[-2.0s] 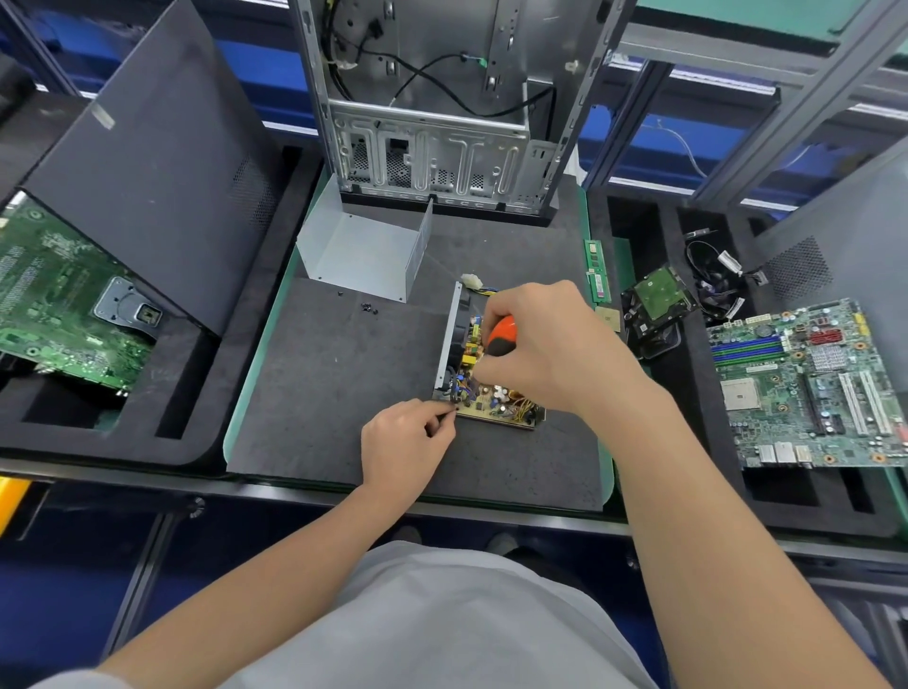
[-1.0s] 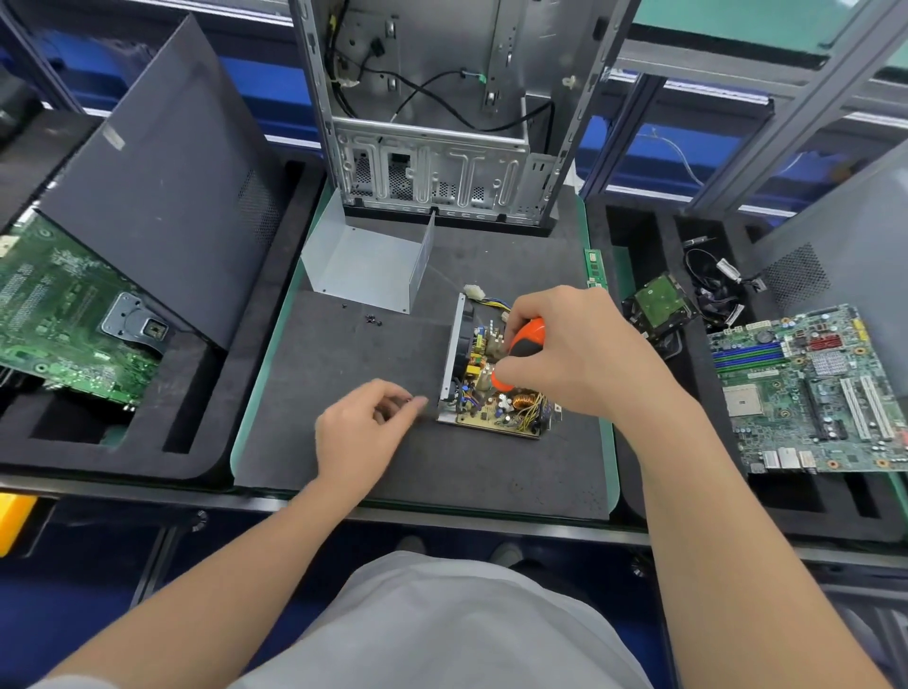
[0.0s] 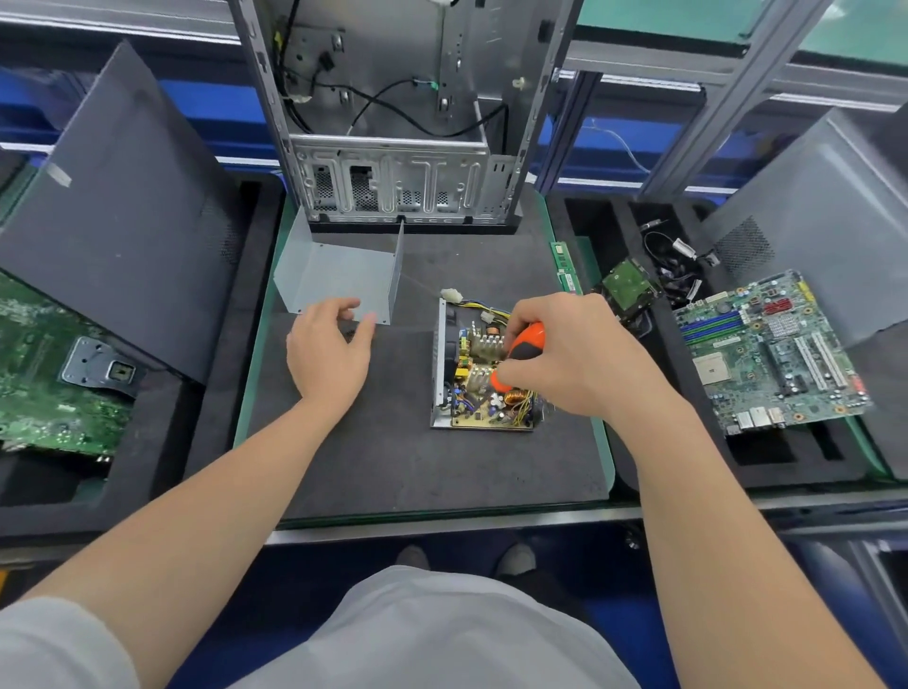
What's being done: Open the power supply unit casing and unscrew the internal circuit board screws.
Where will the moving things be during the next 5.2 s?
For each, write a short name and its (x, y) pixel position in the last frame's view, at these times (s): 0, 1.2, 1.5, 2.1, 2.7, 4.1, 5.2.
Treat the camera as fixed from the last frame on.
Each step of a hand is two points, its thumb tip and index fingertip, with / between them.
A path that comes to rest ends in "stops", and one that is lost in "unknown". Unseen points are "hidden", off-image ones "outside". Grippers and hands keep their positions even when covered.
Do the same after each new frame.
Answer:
orange and black screwdriver: (522, 348) (586, 360) (578, 364) (576, 366) (582, 379) (571, 358) (565, 365)
left hand: (367, 316)/(358, 305) (502, 382)/(558, 375) (503, 382)/(556, 379) (504, 382)/(556, 378) (556, 401)/(566, 393) (560, 391)/(572, 381) (557, 403)/(576, 375)
right hand: (497, 371)/(508, 355) (554, 377)/(578, 367) (544, 378)/(569, 371) (551, 380)/(565, 367) (599, 387)/(558, 401) (552, 356)/(566, 346) (550, 370)/(558, 361)

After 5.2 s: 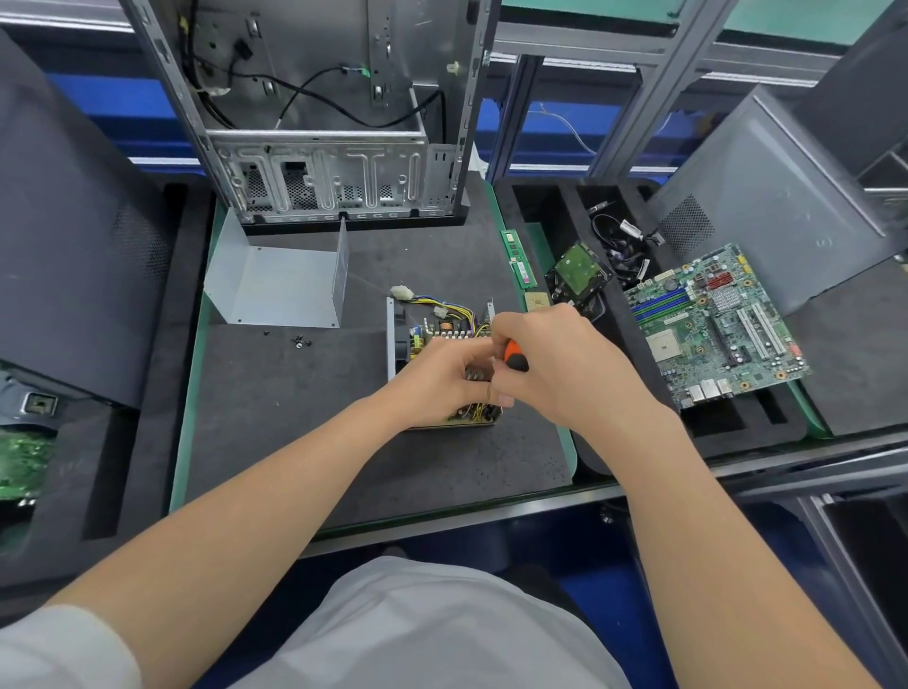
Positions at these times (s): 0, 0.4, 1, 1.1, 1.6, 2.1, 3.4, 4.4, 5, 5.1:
orange and black screwdriver: (515, 358) (519, 360) (520, 362) (521, 362) (526, 362) (533, 368) hidden (514, 359) stops
left hand: (512, 396)/(527, 367) (518, 397)/(528, 368) (517, 398)/(531, 369) (518, 398)/(532, 371) (522, 398)/(534, 370) (516, 391)/(517, 376) (499, 390)/(509, 385) (508, 392)/(514, 378) (523, 388)/(521, 373) (520, 388)/(507, 380)
right hand: (501, 365)/(507, 355) (502, 364)/(508, 355) (500, 365)/(508, 357) (501, 365)/(510, 358) (504, 367)/(515, 360) (509, 388)/(513, 379) (503, 338)/(516, 333) (515, 372)/(505, 368) (492, 344)/(498, 335) (510, 372)/(500, 370)

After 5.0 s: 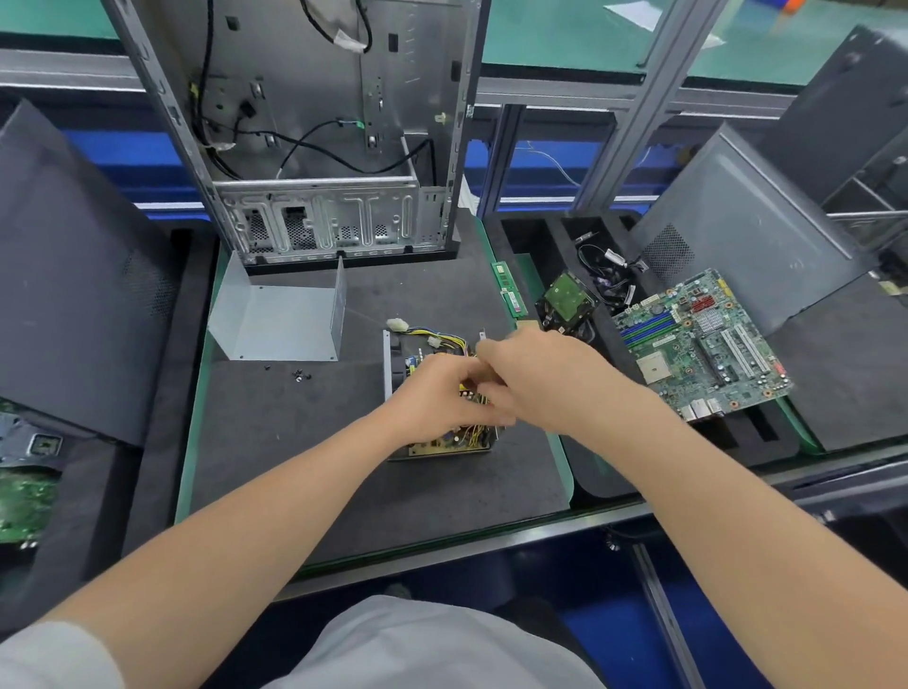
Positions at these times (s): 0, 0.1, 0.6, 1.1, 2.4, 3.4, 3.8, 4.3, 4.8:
left hand: (514, 413)/(511, 400) (512, 413)/(499, 407) (512, 421)/(519, 414) (507, 415)/(507, 413) (517, 418)/(516, 406) (509, 424)/(501, 416) (520, 422)/(521, 397) (497, 413)/(510, 407) (515, 423)/(511, 406)
right hand: (483, 373)/(489, 363) (501, 399)/(492, 397) (476, 362)/(515, 362) (506, 413)/(493, 401) (512, 413)/(500, 391) (510, 422)/(501, 413) (488, 373)/(498, 361) (478, 390)/(508, 366) (500, 405)/(496, 394)

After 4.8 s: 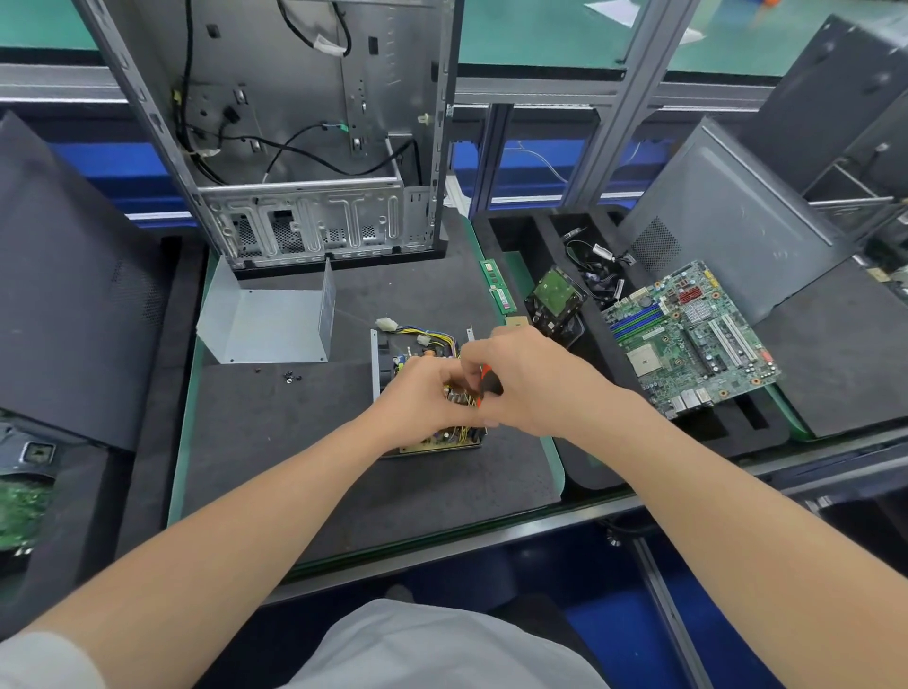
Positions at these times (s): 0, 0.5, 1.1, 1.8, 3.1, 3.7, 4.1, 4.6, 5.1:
left hand: (500, 416)/(495, 399) (454, 414)/(486, 401) (453, 419)/(468, 408) (457, 486)/(473, 435) (454, 480)/(468, 438) stops

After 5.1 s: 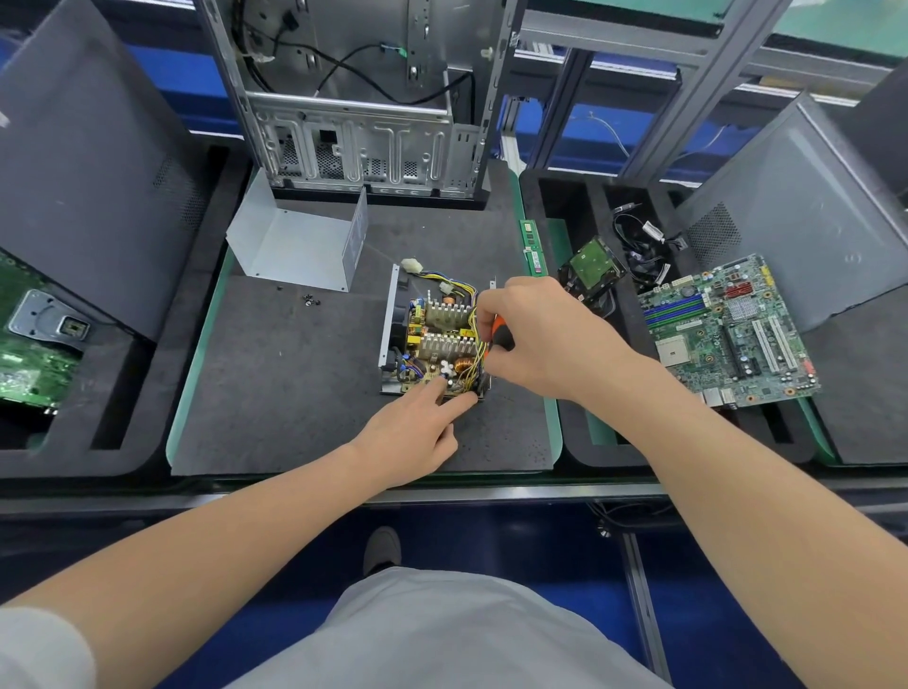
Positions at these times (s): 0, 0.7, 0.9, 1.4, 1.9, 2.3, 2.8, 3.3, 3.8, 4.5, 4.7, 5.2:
left hand: (452, 425)/(472, 389) (454, 421)/(476, 386) (455, 419)/(476, 389) (449, 385)/(476, 376) (436, 386)/(477, 375) (437, 388)/(475, 375) (449, 390)/(477, 378) (477, 379)/(483, 373) (478, 378)/(482, 371) (477, 378)/(480, 374) (473, 379)/(481, 373) (448, 390)/(461, 387)
right hand: (489, 349)/(486, 341) (492, 345)/(489, 338) (488, 347)/(486, 337) (495, 332)/(494, 315) (499, 330)/(499, 317) (497, 331)/(498, 317) (499, 354)/(492, 341) (496, 337)/(493, 325) (492, 341)/(490, 327) (495, 346)/(491, 332) stops

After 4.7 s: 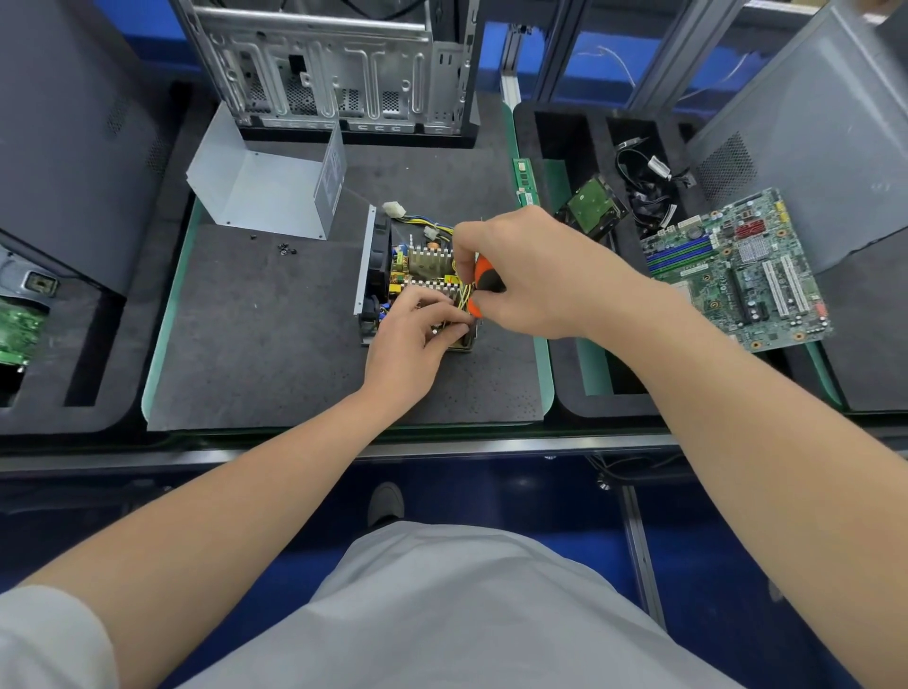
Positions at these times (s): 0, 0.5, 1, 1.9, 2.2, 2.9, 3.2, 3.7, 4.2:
orange and black screwdriver: (487, 278) (488, 276) (485, 278) (487, 274) (483, 282) (476, 285) (479, 287) (476, 299) (477, 274)
left hand: (458, 328)/(466, 321) (431, 339)/(445, 336) (431, 333)/(458, 323) (439, 328)/(465, 318) (445, 329)/(465, 323) (476, 319)/(461, 321) (463, 318)/(461, 313) stops
right hand: (480, 292)/(467, 275) (480, 289)/(470, 274) (479, 289)/(468, 274) (477, 281)/(473, 267) (459, 298)/(468, 272) (443, 280)/(470, 263) (467, 288)/(469, 272) (445, 251)/(486, 247) (481, 286)/(464, 282)

